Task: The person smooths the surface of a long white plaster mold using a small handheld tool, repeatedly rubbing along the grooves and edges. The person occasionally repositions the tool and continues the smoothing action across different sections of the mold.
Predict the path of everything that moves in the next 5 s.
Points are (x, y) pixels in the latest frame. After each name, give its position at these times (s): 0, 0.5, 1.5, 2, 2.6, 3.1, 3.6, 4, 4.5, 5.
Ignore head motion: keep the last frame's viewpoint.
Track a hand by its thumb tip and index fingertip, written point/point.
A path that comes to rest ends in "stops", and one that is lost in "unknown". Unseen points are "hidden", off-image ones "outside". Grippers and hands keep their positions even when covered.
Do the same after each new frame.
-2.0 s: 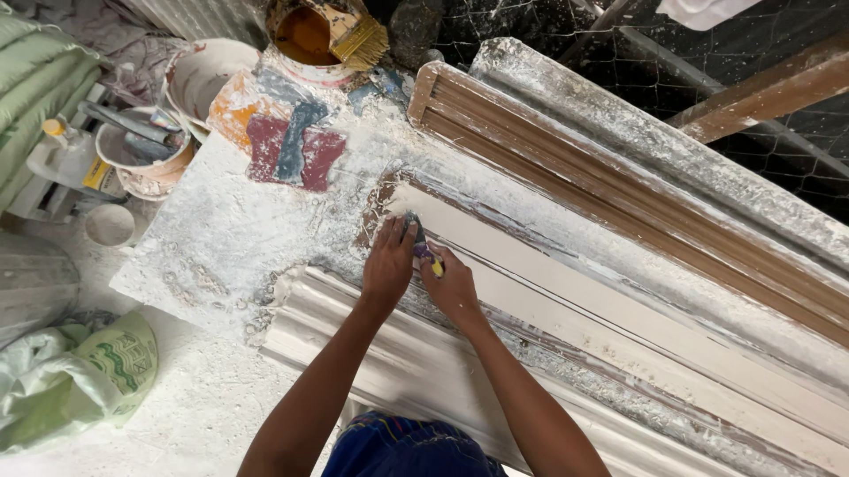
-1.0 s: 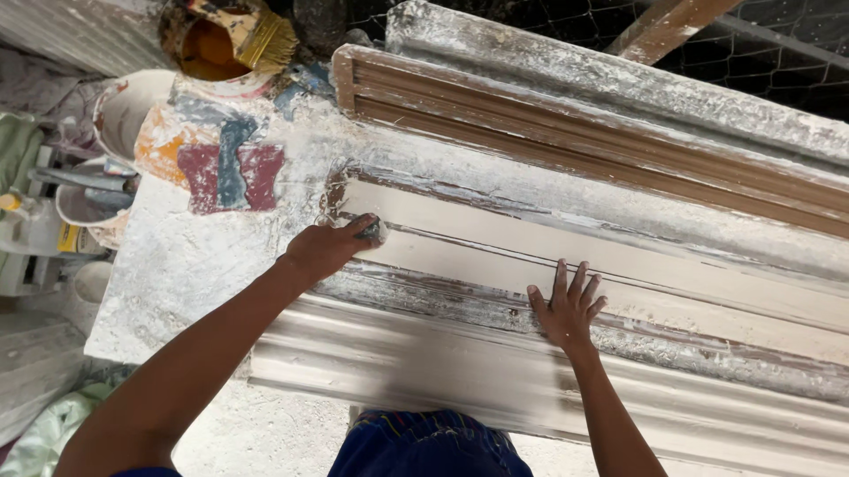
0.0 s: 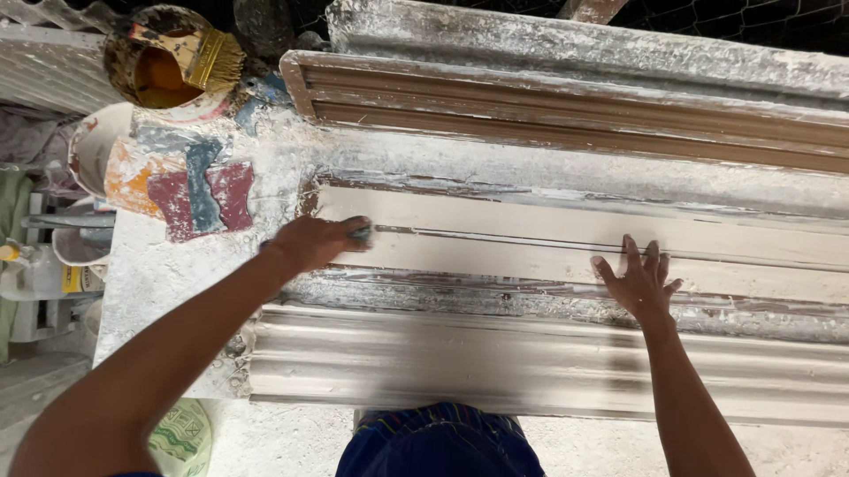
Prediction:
small scraper with purple and yellow handle: (332, 237) (329, 232) (442, 235) (463, 235) (521, 237) (550, 237) (566, 242) (593, 243) (603, 241) (646, 237)
left hand: (331, 244)/(362, 236) (358, 243)/(381, 245) (452, 253)/(462, 241) (456, 244)/(484, 247) (524, 246)/(551, 248) (548, 253)/(570, 249) (576, 252)/(591, 252) (600, 256)/(614, 256) (615, 252)/(627, 255) (649, 250)/(666, 254)
right hand: (592, 262)/(625, 236) (587, 263)/(622, 235) (589, 260)/(623, 232) (606, 251)/(623, 226) (703, 253)/(715, 228) (708, 260)/(712, 235) (710, 263)/(716, 238) (711, 265)/(720, 237) (712, 263)/(720, 237) (724, 261)/(729, 235)

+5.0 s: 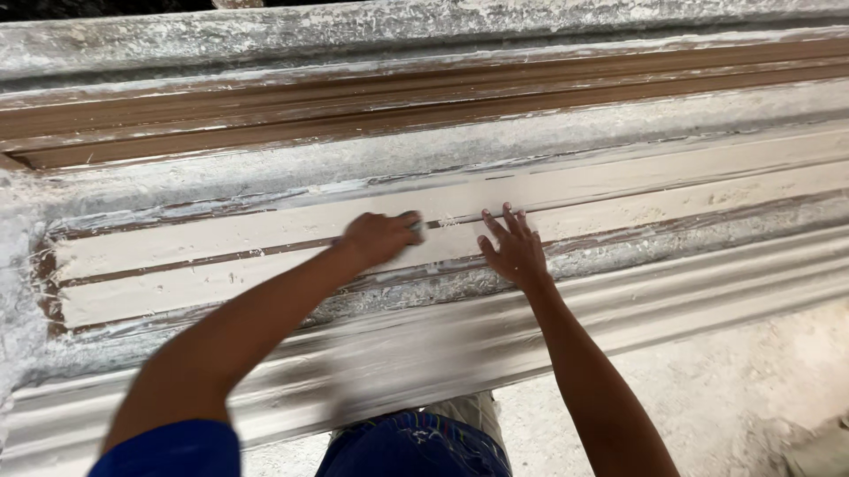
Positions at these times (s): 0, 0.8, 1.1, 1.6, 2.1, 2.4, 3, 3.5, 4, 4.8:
small scraper with purple and yellow handle: (391, 232) (417, 227) (395, 234) (403, 238) (428, 238) (488, 227) (497, 220) (540, 216) (526, 215) (509, 219)
left hand: (396, 244)/(420, 244) (422, 233)/(454, 229) (398, 245)/(431, 239) (413, 244)/(445, 243) (436, 246)/(466, 242) (485, 237)/(509, 235) (513, 233)/(528, 232) (542, 225)/(555, 226) (529, 221)/(552, 221) (502, 228)/(529, 226)
right hand: (480, 239)/(485, 212) (591, 222)/(601, 194) (585, 229)/(590, 203) (577, 230)/(584, 203) (583, 231)/(591, 204) (583, 232)/(591, 203) (587, 228)/(590, 203) (589, 229)/(592, 203) (570, 237)/(578, 206) (632, 223)/(630, 197)

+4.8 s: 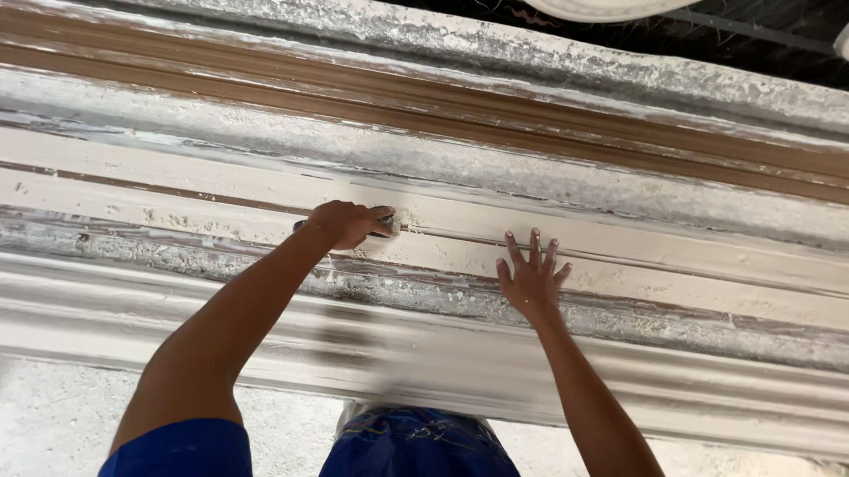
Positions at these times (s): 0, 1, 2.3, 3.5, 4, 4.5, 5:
small scraper with purple and yellow handle: (358, 224) (354, 233) (420, 221) (459, 225) (482, 232) (455, 234) (434, 228)
left hand: (347, 231)/(381, 236) (358, 238)/(392, 249) (411, 225)/(449, 234) (469, 240)/(488, 243) (483, 238)/(507, 250) (454, 234)/(487, 245) (442, 235)/(470, 235)
right hand: (499, 262)/(509, 235) (487, 262)/(500, 233) (572, 263)/(590, 238) (562, 271)/(584, 242) (563, 274)/(586, 242) (565, 268)/(587, 241) (649, 275)/(662, 251)

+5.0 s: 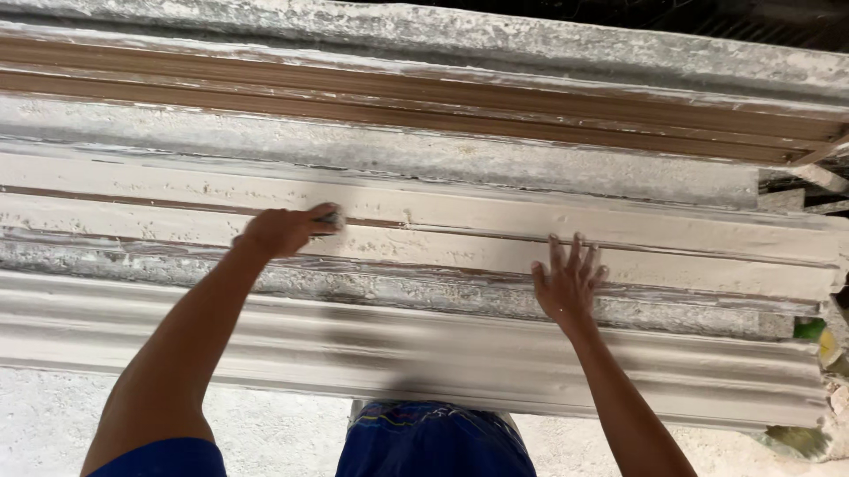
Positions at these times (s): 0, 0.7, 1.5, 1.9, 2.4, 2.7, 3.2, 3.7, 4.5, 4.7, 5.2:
small scraper with purple and yellow handle: (300, 228) (379, 234) (417, 236) (493, 241) (405, 253) (388, 247) (431, 244) (452, 246) (410, 246) (485, 244) (523, 253)
left hand: (309, 235)/(343, 232) (380, 237)/(416, 246) (423, 241)/(449, 252) (486, 245)/(514, 256) (405, 260)/(433, 248) (397, 248)/(427, 245) (431, 251)/(456, 253) (450, 253)/(472, 262) (419, 250)/(447, 254) (484, 250)/(507, 257) (521, 252)/(549, 263)
right hand: (530, 263)/(548, 237) (532, 269)/(552, 242) (535, 273)/(554, 243) (543, 274)/(557, 246) (599, 272)/(595, 261) (592, 277)/(596, 267) (583, 281)/(611, 247) (579, 281)/(607, 247) (587, 279)/(612, 244) (591, 279)/(617, 245) (612, 284)/(632, 252)

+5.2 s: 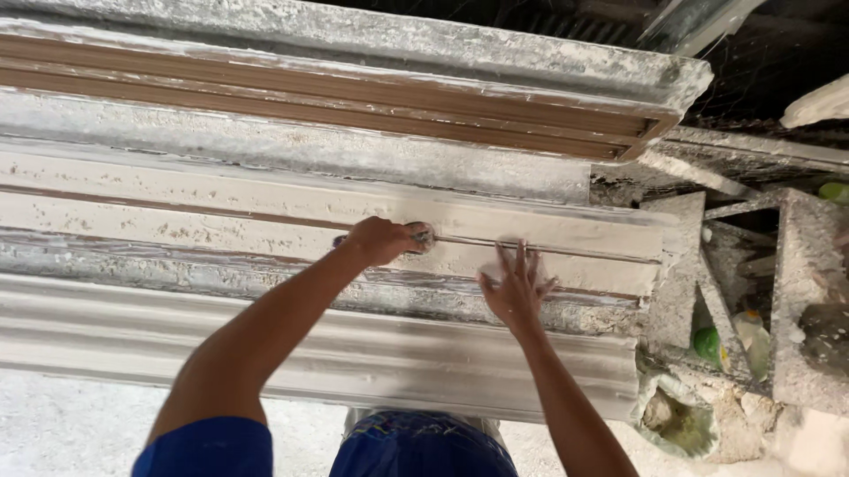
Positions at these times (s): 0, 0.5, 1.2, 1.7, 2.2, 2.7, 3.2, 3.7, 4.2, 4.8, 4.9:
small scraper with purple and yellow handle: (393, 238) (412, 238) (397, 235) (430, 245) (468, 258) (521, 254) (551, 253) (595, 260) (660, 269) (639, 271) (642, 268)
left hand: (389, 238)/(420, 250) (407, 238)/(439, 246) (407, 242)/(431, 247) (432, 245)/(464, 257) (472, 258)/(501, 270) (527, 256)/(556, 268) (557, 254)/(581, 268) (609, 264)/(623, 276) (661, 275)/(666, 278) (645, 277)/(654, 277) (645, 277)/(655, 275)
right hand: (482, 272)/(505, 242) (567, 281)/(599, 252) (561, 282)/(606, 248) (567, 286)/(609, 250) (638, 299)/(686, 270) (651, 294)/(708, 283) (659, 291)/(686, 299) (663, 292)/(683, 302) (658, 295)/(682, 303) (655, 291)/(664, 312) (651, 289)/(659, 312)

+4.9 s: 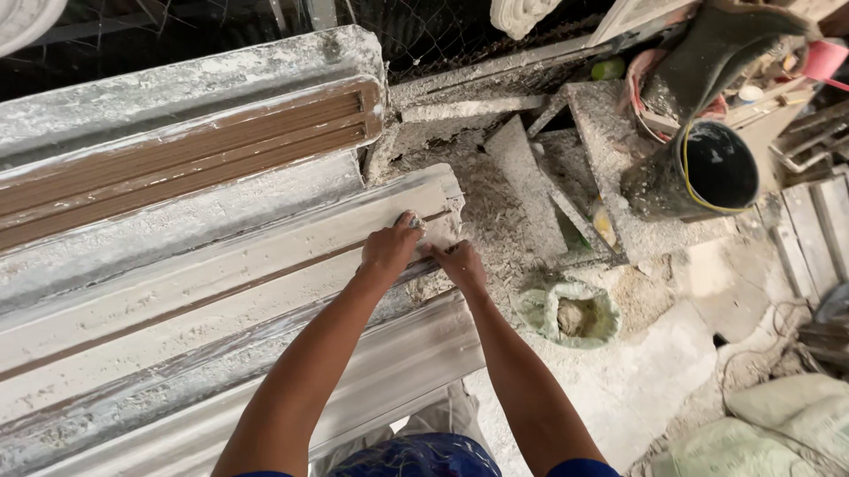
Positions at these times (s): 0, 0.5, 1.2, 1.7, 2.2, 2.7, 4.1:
small scraper with purple and yellow handle: (402, 236) (426, 251) (433, 237) (426, 222) (443, 246) (430, 211) (361, 210)
left hand: (406, 243)/(417, 236) (433, 254)/(440, 240) (442, 235)/(438, 219) (443, 225)/(434, 218) (450, 229)/(440, 218) (442, 210)/(437, 206) (372, 211)/(387, 208)
right hand: (425, 249)/(449, 262) (433, 260)/(435, 266) (476, 241)/(482, 248) (449, 250)/(440, 242) (462, 261)/(456, 262) (510, 272)/(503, 270) (417, 230)/(420, 241)

